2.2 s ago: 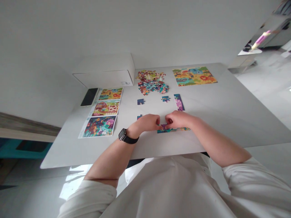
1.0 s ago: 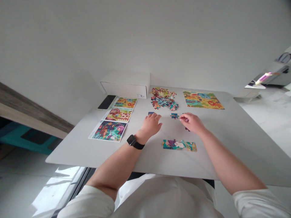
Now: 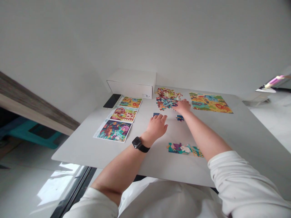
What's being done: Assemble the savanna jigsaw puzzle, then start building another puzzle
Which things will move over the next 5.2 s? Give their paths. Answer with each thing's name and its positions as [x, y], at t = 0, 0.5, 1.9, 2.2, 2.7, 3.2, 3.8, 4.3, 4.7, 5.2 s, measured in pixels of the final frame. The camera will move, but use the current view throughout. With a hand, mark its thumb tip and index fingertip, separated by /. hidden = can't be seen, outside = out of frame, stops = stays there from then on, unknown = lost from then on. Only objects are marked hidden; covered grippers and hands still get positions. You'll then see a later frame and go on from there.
purple and green puzzle piece: [176, 105] [181, 107] [182, 124] [184, 123] [188, 122] [199, 120] [197, 122] [197, 122] [196, 123] [199, 130]
left hand: [166, 125]/[167, 118] [166, 124]/[166, 119] [171, 120]/[169, 123] [158, 102]/[155, 113] [160, 107]/[159, 112] [161, 110]/[160, 111] [159, 109]/[158, 104] [159, 109]/[159, 105] [162, 112]/[161, 107] [167, 117]/[166, 114]
right hand: [171, 107]/[176, 105] [177, 111]/[177, 106] [183, 122]/[183, 121] [184, 121]/[185, 121] [189, 119]/[189, 118] [199, 116]/[201, 117] [195, 118]/[197, 118] [195, 118]/[197, 118] [193, 118]/[196, 119] [196, 128]/[198, 126]

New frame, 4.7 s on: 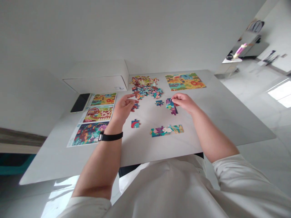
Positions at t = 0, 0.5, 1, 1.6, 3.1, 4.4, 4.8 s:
purple and green puzzle piece: [170, 104] [174, 110] [177, 120] stops
joined puzzle strip with white rabbit: [167, 130] [167, 130] [167, 130] [173, 128] [172, 126] [169, 127] [169, 127]
left hand: [136, 101]/[134, 96] [142, 106]/[143, 103] [155, 117]/[156, 114] [172, 137]/[178, 132] [171, 130]/[178, 127] [171, 131]/[176, 130] [169, 132]/[176, 131]
right hand: [169, 100]/[172, 100] [173, 109]/[175, 107] [178, 120]/[179, 117] [178, 120]/[178, 119] [179, 115]/[178, 115] [170, 110]/[167, 104] [170, 111]/[167, 105]

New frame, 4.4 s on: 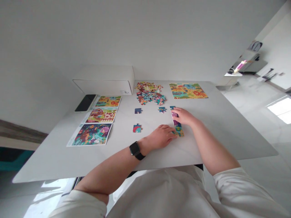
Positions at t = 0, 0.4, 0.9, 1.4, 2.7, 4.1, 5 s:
left hand: [172, 139]/[178, 138] [170, 139]/[177, 139] [166, 135]/[170, 130] [164, 141]/[163, 131] [158, 119]/[152, 124] [136, 112]/[134, 109] [139, 110]/[140, 108]
right hand: [172, 117]/[170, 111] [172, 119]/[170, 112] [177, 113]/[171, 110] [173, 115]/[170, 111] [173, 112]/[171, 110] [149, 102]/[146, 96] [150, 101]/[146, 97]

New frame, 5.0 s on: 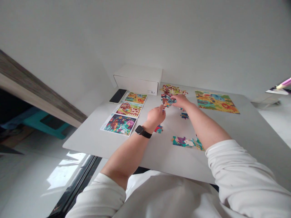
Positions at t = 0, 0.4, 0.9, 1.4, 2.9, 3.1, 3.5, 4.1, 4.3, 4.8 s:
light teal puzzle piece: [173, 100] [177, 105] [176, 121] [164, 131] [158, 136] stops
left hand: [164, 111]/[164, 109] [171, 108]/[168, 108] [174, 120]/[173, 117] [165, 128]/[161, 127] [157, 141]/[159, 129] [157, 141]/[158, 131] [157, 140]/[159, 132] [158, 139]/[160, 130] [159, 125]/[156, 125] [152, 114]/[154, 115]
right hand: [173, 104]/[169, 99] [175, 109]/[173, 99] [182, 126]/[180, 114] [185, 129]/[182, 122] [180, 134]/[175, 132] [180, 134]/[175, 131] [178, 136]/[175, 133] [177, 136]/[174, 133] [177, 135]/[174, 133] [180, 130]/[181, 138]

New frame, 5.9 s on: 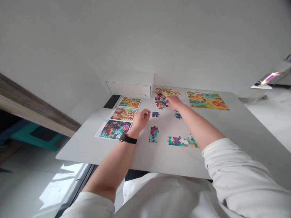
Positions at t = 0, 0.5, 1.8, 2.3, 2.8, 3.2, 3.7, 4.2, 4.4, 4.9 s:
dark blue puzzle piece: [167, 102] [167, 102] [172, 126] [171, 127] [173, 126] [172, 129] [170, 123] stops
left hand: [149, 114]/[150, 114] [149, 113]/[151, 113] [166, 123]/[164, 124] [167, 126]/[165, 125] [173, 132]/[166, 131] [170, 129]/[165, 131] [168, 125]/[162, 128] stops
right hand: [167, 104]/[165, 103] [167, 106]/[165, 102] [173, 127]/[174, 126] [173, 126]/[172, 126] [173, 126]/[174, 125] [172, 125]/[172, 126] [172, 130]/[173, 124] [173, 128]/[172, 122] stops

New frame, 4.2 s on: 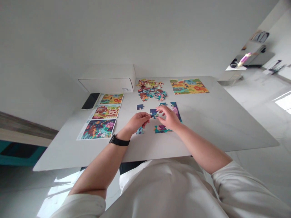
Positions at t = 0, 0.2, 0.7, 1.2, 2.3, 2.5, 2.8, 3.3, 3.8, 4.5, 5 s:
dark blue puzzle piece: [154, 113] [154, 113] [154, 113] [155, 113] [154, 111] [151, 107] [146, 106] stops
left hand: [153, 117]/[149, 120] [153, 118]/[149, 120] [153, 116]/[148, 120] [134, 103]/[133, 111] [140, 112]/[140, 106] [141, 113]/[142, 109] [141, 114]/[142, 109] [141, 115]/[142, 109] [144, 115]/[145, 110] [139, 110]/[140, 105] [137, 107]/[140, 105]
right hand: [158, 117]/[156, 112] [158, 117]/[155, 111] [158, 117]/[156, 110] [159, 116]/[157, 110] [159, 113]/[157, 111] [155, 109]/[153, 108] [150, 108]/[147, 107] [149, 108]/[146, 107] [149, 108]/[146, 108] [158, 98]/[156, 99] [160, 92]/[158, 95]

